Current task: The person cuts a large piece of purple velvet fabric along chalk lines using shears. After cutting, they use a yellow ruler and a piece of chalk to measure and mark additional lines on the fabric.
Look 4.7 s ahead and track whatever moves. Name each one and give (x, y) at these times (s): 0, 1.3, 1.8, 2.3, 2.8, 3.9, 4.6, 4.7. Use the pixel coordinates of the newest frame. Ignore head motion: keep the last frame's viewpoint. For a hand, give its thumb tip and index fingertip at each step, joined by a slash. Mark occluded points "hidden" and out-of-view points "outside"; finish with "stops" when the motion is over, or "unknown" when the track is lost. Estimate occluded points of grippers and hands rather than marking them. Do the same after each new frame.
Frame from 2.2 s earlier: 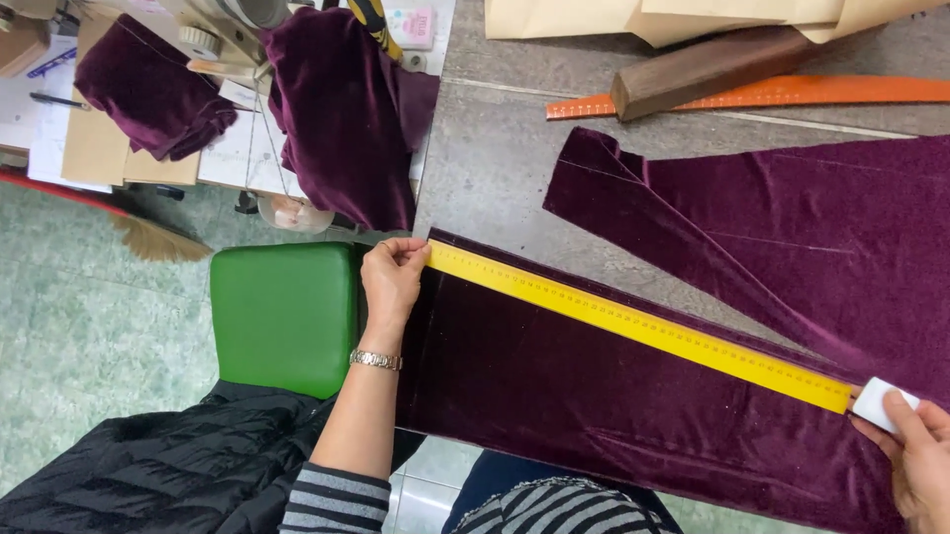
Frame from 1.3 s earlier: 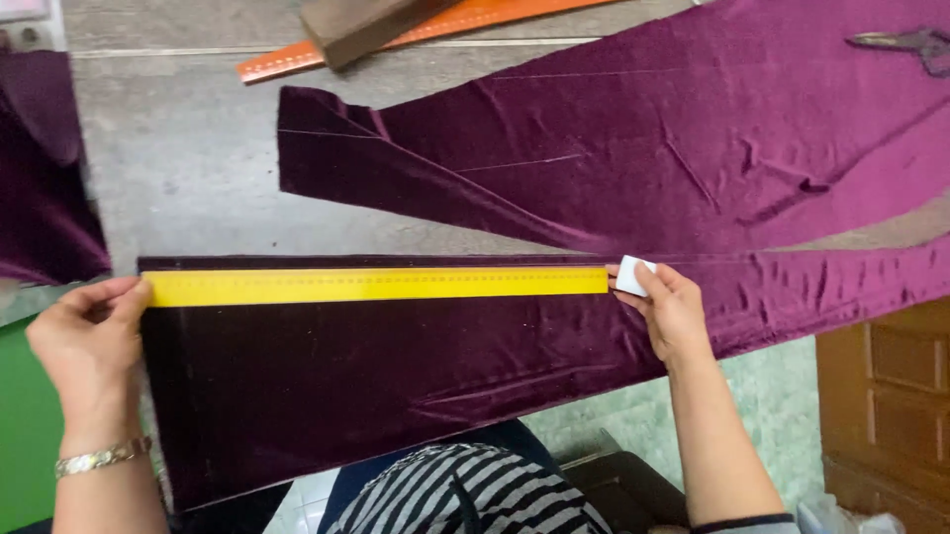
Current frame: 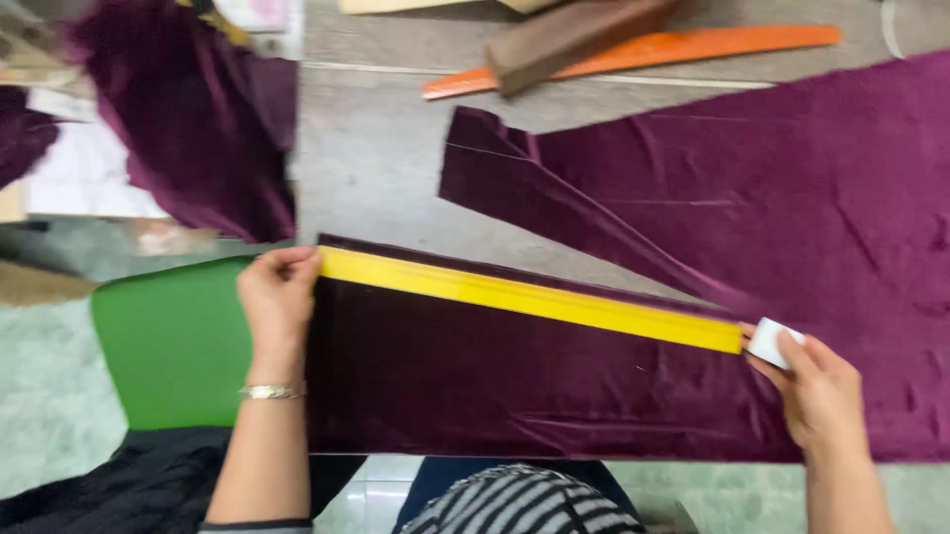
yellow ruler: (531, 300) (488, 299) (485, 302) (476, 300) (475, 297) stops
white tailor's chalk: (775, 343) (368, 227) (374, 225) (354, 225) (352, 224) (329, 225) stops
left hand: (317, 256)/(312, 254) (384, 285)/(342, 266) (390, 286)/(343, 268) (389, 280)/(340, 260) (387, 278)/(339, 244) stops
right hand: (779, 335)/(771, 339) (369, 225)/(361, 230) (371, 221)/(360, 226) (346, 222)/(353, 228) (343, 220)/(349, 227) (319, 221)/(326, 226) stops

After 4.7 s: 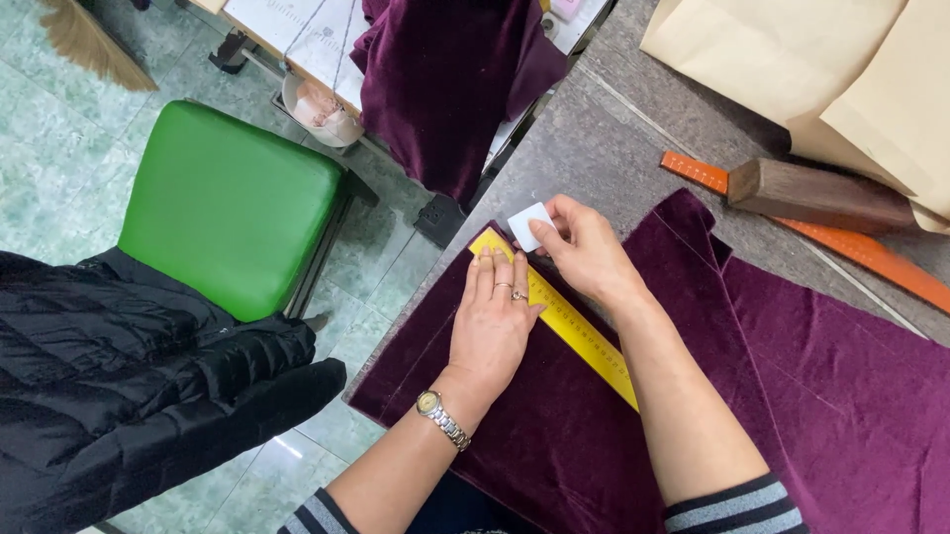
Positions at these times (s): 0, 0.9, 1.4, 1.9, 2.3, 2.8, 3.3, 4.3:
yellow ruler: (622, 377) (622, 377) (621, 377) (620, 378) (623, 378) (620, 382) (627, 382) (638, 388)
white tailor's chalk: (531, 227) (530, 220) (523, 207) (518, 228) (520, 222) (514, 224) (525, 232) (584, 290)
left hand: (540, 306)/(519, 256) (540, 306)/(518, 256) (539, 307)/(518, 256) (539, 306)/(518, 257) (539, 308)/(518, 258) (532, 332)/(526, 270) (530, 383)/(559, 315) (558, 381)/(571, 326)
right hand: (531, 225)/(530, 230) (527, 216)/(529, 221) (524, 204)/(523, 208) (523, 230)/(519, 226) (525, 225)/(523, 219) (515, 224)/(514, 221) (522, 237)/(524, 233) (582, 293)/(584, 291)

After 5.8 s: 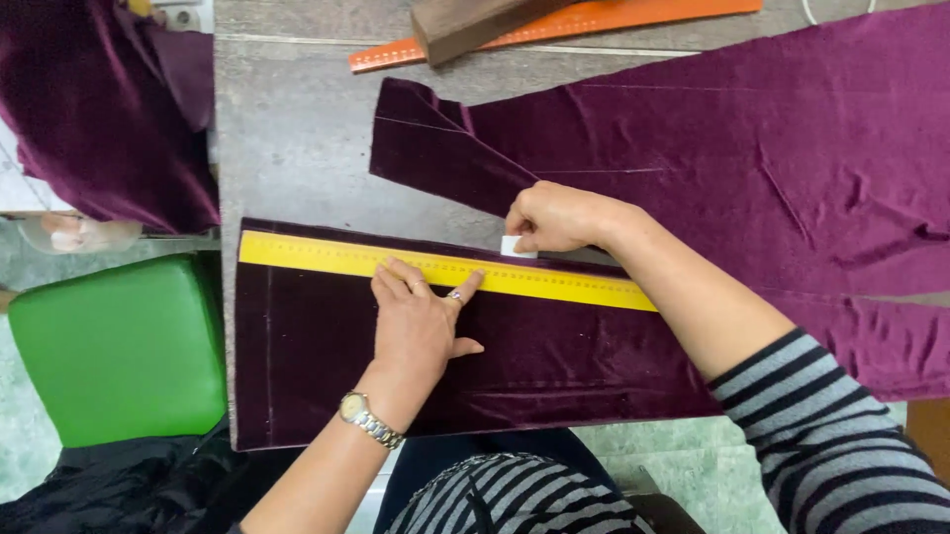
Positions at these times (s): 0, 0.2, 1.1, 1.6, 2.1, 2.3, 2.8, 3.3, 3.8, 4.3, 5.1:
yellow ruler: (457, 273) (459, 273) (460, 274) (464, 274) (485, 278) (494, 281) (456, 279) (530, 299) (816, 326) (829, 321) (831, 322)
white tailor's chalk: (518, 245) (520, 246) (594, 254) (649, 264) (720, 288) (713, 305) (707, 312) (787, 325) outside outside outside
left hand: (480, 352)/(477, 272) (499, 348)/(485, 276) (602, 369)/(618, 283) (603, 362)/(623, 285) (378, 261)/(362, 247) (250, 249)/(234, 244) (227, 240)/(228, 257) (330, 270)/(320, 278) (647, 303)/(639, 314) (670, 296)/(665, 309) (654, 297)/(640, 308)
right hand: (517, 253)/(519, 248) (518, 250)/(519, 248) (592, 262)/(589, 262) (653, 268)/(649, 270) (723, 290)/(720, 291) (714, 306)/(707, 305) (710, 314)/(702, 305) (798, 331)/(785, 319) outside outside outside

